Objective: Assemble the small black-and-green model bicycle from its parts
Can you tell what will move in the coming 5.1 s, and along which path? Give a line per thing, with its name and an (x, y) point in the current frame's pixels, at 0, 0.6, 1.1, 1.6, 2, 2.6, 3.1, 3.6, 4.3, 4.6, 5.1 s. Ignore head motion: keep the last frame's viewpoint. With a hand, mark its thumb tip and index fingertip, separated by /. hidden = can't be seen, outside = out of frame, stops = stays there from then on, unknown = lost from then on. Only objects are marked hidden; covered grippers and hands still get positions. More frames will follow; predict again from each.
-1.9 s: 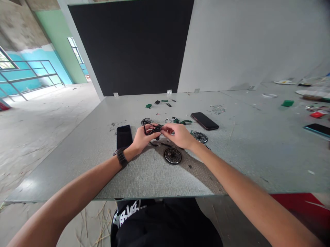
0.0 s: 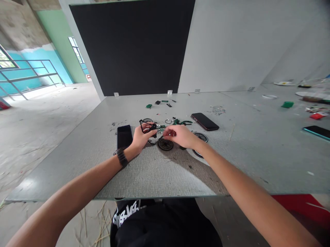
black model bicycle frame: (148, 128) (149, 128) (149, 128) (149, 128) (149, 128) (150, 128) (153, 132) (154, 132) (153, 131) stops
black spoked model wheel: (166, 143) (165, 143) (165, 143) (165, 143) (166, 143) (168, 130) (164, 129) (163, 130) (165, 130) stops
left hand: (158, 130)/(155, 124) (158, 130)/(155, 124) (158, 130)/(155, 125) (158, 130)/(155, 125) (158, 130)/(155, 125) (159, 131)/(156, 126) (162, 134)/(160, 129) (163, 136)/(161, 132) (162, 134)/(159, 130) (161, 133)/(158, 128) (161, 133)/(157, 127)
right hand: (164, 139)/(165, 138) (165, 141)/(164, 141) (164, 141)/(163, 140) (164, 143)/(161, 138) (163, 144)/(164, 138) (165, 130)/(165, 126) (164, 129)/(159, 125) (162, 133)/(159, 128) (163, 131)/(163, 130) (164, 130)/(163, 127) (165, 130)/(161, 125)

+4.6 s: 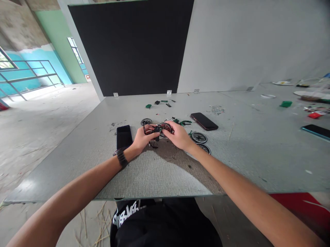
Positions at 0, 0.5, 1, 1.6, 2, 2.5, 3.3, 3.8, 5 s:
black spoked model wheel: (165, 130) (165, 130) (164, 131) (163, 133) (162, 133) (159, 137) stops
right hand: (163, 130)/(162, 127) (164, 130)/(160, 125) (164, 130)/(160, 126) (161, 134)/(158, 127) (161, 134)/(159, 127) (160, 138)/(159, 130) (159, 137)/(159, 130) (159, 137)/(160, 130) (160, 134)/(161, 127)

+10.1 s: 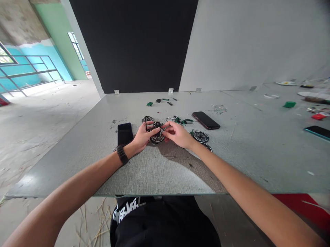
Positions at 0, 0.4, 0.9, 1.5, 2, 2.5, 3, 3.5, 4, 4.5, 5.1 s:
black model bicycle frame: (153, 126) (153, 123) (152, 124) (152, 124) (150, 124) (143, 120) stops
black spoked model wheel: (157, 134) (158, 132) (159, 132) (160, 131) (159, 132) (155, 124) (155, 124) (153, 124) (155, 125) stops
left hand: (159, 128)/(154, 123) (160, 127)/(158, 127) (160, 127)/(160, 129) (159, 127)/(158, 127) (159, 127)/(160, 130) (153, 120)/(152, 125) (153, 120)/(151, 125) stops
right hand: (161, 133)/(163, 130) (162, 130)/(163, 126) (164, 127)/(164, 125) (165, 126)/(163, 124) (162, 128)/(162, 125) (164, 149)/(167, 146) (160, 144)/(161, 146) (160, 139)/(157, 141) (158, 138)/(156, 139) (154, 137)/(152, 140) (154, 135)/(151, 137)

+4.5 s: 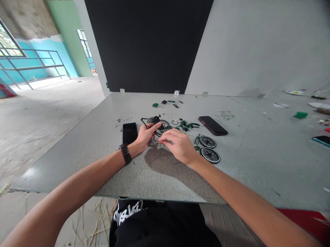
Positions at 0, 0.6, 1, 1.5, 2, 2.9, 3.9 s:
right hand: (161, 140)/(159, 142) (161, 138)/(158, 139) (163, 139)/(160, 142) (161, 139)/(160, 143) (162, 140)/(163, 143) (163, 138)/(156, 137) (174, 143)/(176, 143)

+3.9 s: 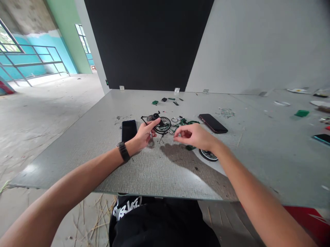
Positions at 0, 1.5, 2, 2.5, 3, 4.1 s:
black model bicycle frame: (151, 119) (149, 118) (149, 117) (149, 117) (148, 117) (141, 110)
black spoked model wheel: (162, 125) (161, 123) (160, 123) (160, 124) (160, 122) (153, 114)
left hand: (162, 118)/(157, 126) (160, 117)/(156, 124) (158, 116)/(156, 123) (159, 117)/(156, 123) (159, 116)/(156, 122) (151, 109)/(148, 115)
right hand: (174, 140)/(176, 140) (173, 140)/(172, 140) (186, 142)/(186, 140) (183, 148)/(186, 145) (180, 143)/(183, 142) (175, 133)/(176, 131)

